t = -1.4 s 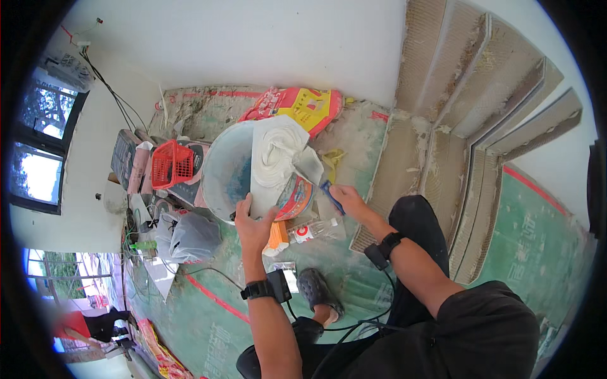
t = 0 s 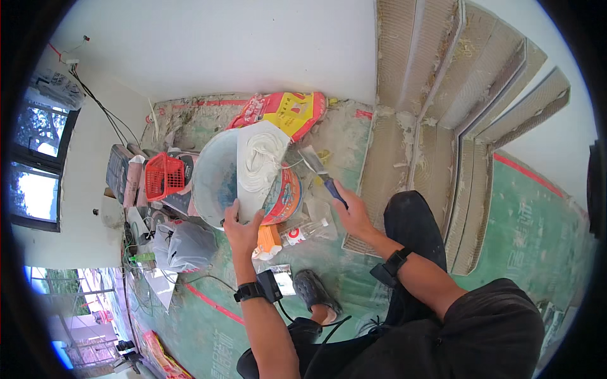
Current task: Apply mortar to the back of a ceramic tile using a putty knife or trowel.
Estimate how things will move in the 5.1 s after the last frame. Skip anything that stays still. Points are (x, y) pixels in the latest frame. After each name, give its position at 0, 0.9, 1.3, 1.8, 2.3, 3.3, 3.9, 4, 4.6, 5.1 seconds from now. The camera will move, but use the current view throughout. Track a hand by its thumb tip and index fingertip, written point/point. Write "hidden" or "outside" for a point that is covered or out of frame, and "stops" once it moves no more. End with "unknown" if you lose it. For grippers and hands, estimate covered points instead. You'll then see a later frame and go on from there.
putty knife with blue handle: (323, 174) (300, 164) (287, 157) (302, 179) (298, 167) (291, 215) (299, 143) (296, 153) (284, 160) (304, 191)
right hand: (335, 202)/(336, 180) (314, 184)/(309, 191) (298, 180)/(301, 157) (311, 200)/(313, 177) (307, 193)/(312, 168) (298, 241)/(302, 218) (306, 168)/(310, 154) (305, 176)/(311, 165) (300, 178)/(298, 156) (318, 209)/(318, 188)

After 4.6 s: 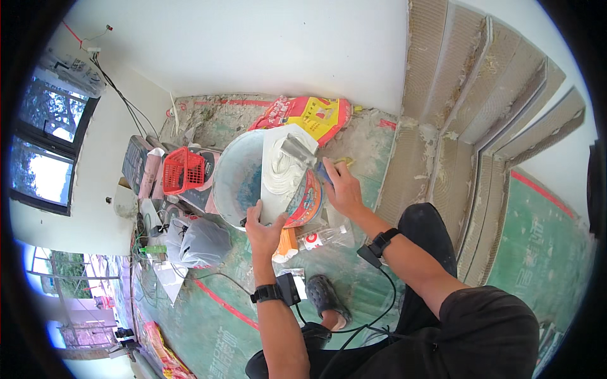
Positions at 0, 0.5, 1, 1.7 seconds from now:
putty knife with blue handle: (312, 162) (328, 194) (315, 178) (313, 175)
left hand: (284, 216)/(260, 202) (285, 216)/(260, 203) (285, 216)/(261, 203) (272, 216)/(251, 202)
right hand: (327, 181)/(327, 159) (341, 214)/(343, 193) (325, 190)/(322, 205) (319, 199)/(326, 173)

